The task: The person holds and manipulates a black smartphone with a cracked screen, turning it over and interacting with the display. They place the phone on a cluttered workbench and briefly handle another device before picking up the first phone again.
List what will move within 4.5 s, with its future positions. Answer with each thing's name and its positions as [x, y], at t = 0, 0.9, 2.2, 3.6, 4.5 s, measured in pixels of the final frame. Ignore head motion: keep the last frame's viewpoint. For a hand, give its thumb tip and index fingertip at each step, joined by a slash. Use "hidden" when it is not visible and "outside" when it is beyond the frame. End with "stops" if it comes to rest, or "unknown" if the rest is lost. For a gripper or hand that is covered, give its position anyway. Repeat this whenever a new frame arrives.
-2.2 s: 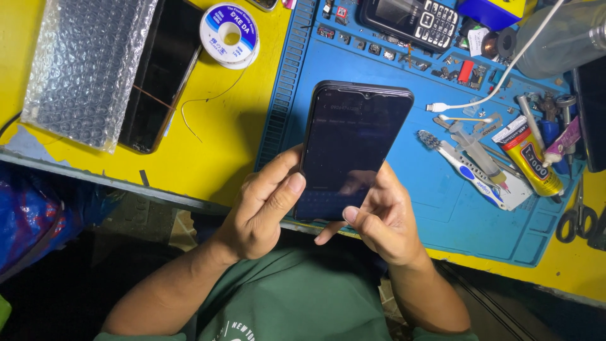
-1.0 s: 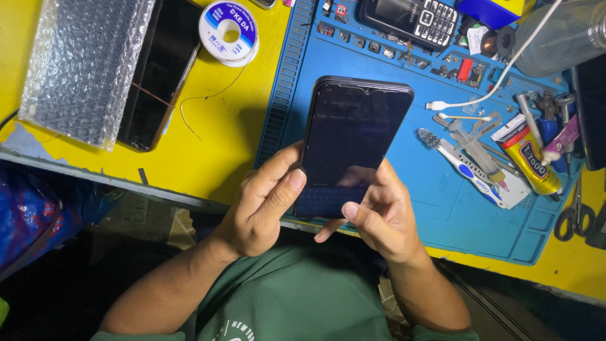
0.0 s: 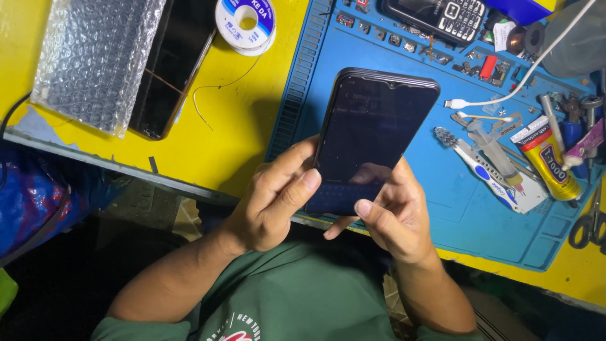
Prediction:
left hand: [314, 176]/[340, 138] [321, 185]/[332, 142] [325, 184]/[335, 143] [326, 190]/[332, 146] [321, 193]/[333, 149]
right hand: [361, 204]/[366, 146] [356, 205]/[360, 166] [358, 204]/[360, 170] [354, 207]/[357, 179] [354, 207]/[357, 179]

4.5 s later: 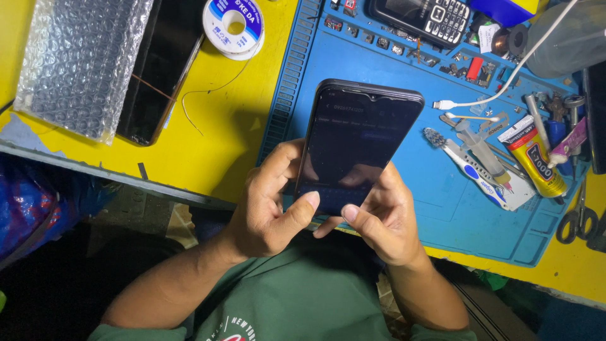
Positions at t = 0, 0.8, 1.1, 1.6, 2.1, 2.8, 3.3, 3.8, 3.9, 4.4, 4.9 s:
black smartphone with cracked screen: [352, 148] [352, 147] [353, 146] [357, 141] [356, 142] [372, 138] [379, 136] [385, 133] [380, 135] [374, 139] [385, 140]
left hand: [313, 197]/[323, 153] [312, 198]/[324, 152] [311, 199]/[326, 147] [311, 198]/[325, 140] [311, 199]/[323, 141] [283, 277]/[280, 275] unknown
right hand: [346, 209]/[349, 182] [346, 208]/[347, 172] [347, 207]/[348, 172] [352, 199]/[355, 148] [356, 199]/[353, 168] [418, 169]/[364, 135] [428, 176]/[378, 123] [428, 175]/[380, 125] [426, 176]/[376, 128] [412, 177]/[369, 138] [378, 204]/[383, 148]

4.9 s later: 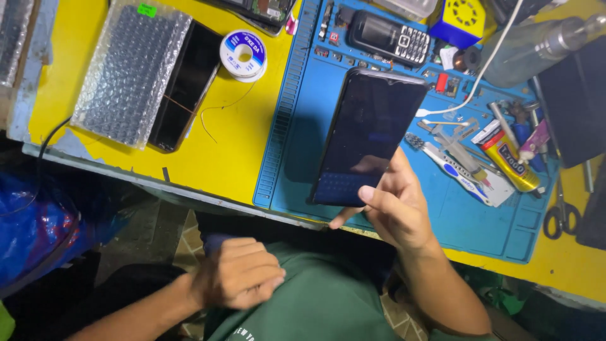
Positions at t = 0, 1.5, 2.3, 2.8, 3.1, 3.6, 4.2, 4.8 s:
black smartphone with cracked screen: [365, 137] [372, 83] stops
left hand: [277, 273]/[278, 270] [353, 12]/[375, 5] [349, 13]/[371, 8] [350, 12]/[372, 9] [349, 12]/[371, 10] [351, 12]/[357, 37] [349, 11]/[329, 56] [351, 11]/[330, 60]
right hand: [362, 191]/[365, 145] [361, 153]/[373, 84] [357, 158]/[370, 87] [358, 159]/[372, 86] [358, 159]/[370, 88] [360, 156]/[371, 89] [359, 159]/[370, 92] [361, 155]/[376, 84]

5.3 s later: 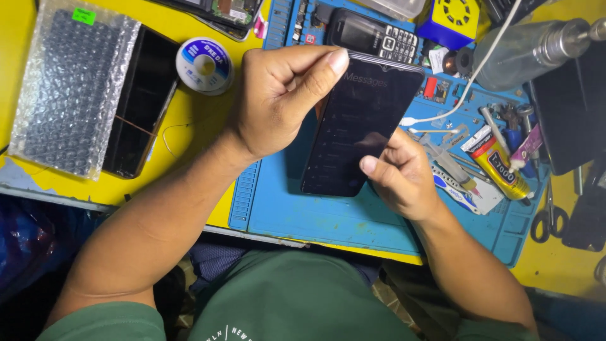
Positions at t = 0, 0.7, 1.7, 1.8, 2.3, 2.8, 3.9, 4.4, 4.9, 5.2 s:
black smartphone with cracked screen: [359, 125] [361, 128] [361, 130] [360, 130] [360, 128] [359, 127] [349, 114] [348, 114] [356, 113] [356, 114]
left hand: [342, 59]/[302, 100] [344, 60]/[316, 102] [341, 64]/[304, 104] [341, 63]/[310, 106] [340, 61]/[326, 106] [339, 62]/[322, 106] [318, 38]/[304, 92] [317, 39]/[300, 92] [322, 43]/[316, 92] [322, 43]/[314, 93]
right hand: [364, 162]/[355, 135] [392, 145]/[354, 127] [369, 160]/[356, 139] [371, 159]/[357, 137] [375, 159]/[360, 140] [377, 159]/[361, 139] [338, 196]/[337, 126] [336, 193]/[337, 123] [329, 193]/[355, 104] [332, 189]/[349, 118]

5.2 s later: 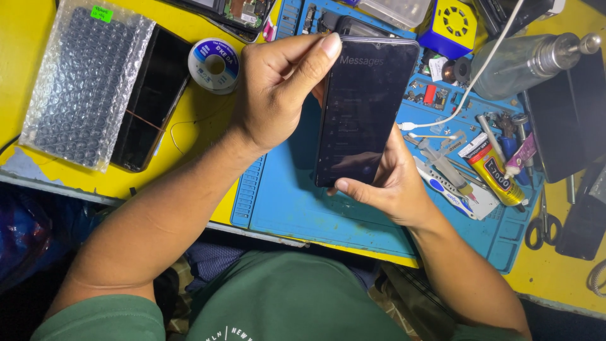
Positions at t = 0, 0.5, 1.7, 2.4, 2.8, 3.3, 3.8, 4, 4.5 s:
black smartphone with cracked screen: [362, 113] [363, 114] [367, 130] [368, 137] [370, 139] [365, 127] [354, 105] stops
left hand: [334, 43]/[323, 91] [334, 45]/[316, 92] [353, 68]/[315, 105] [362, 79]/[319, 109] [363, 82]/[323, 113] [351, 64]/[309, 102] [324, 34]/[303, 81] [325, 35]/[307, 84] [325, 35]/[308, 84]
right hand: [335, 186]/[354, 119] [334, 187]/[354, 120] [380, 148]/[365, 128] [392, 140]/[374, 127] [394, 141]/[379, 116] [385, 150]/[375, 122] [356, 176]/[355, 124] [349, 178]/[356, 122] [359, 174]/[356, 122]

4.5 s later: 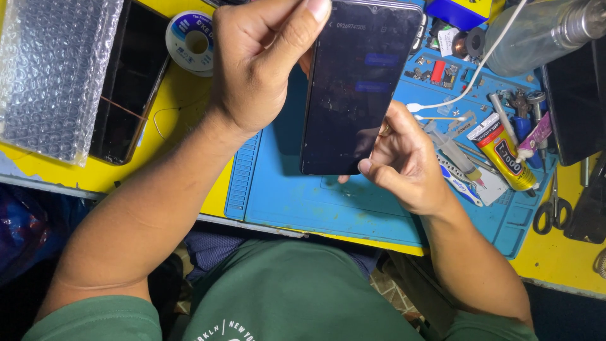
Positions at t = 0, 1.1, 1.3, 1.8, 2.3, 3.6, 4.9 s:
left hand: [320, 0]/[302, 63] [320, 7]/[304, 61] [320, 9]/[300, 57] [316, 13]/[304, 56] [317, 12]/[302, 56] [322, 6]/[286, 67] unknown

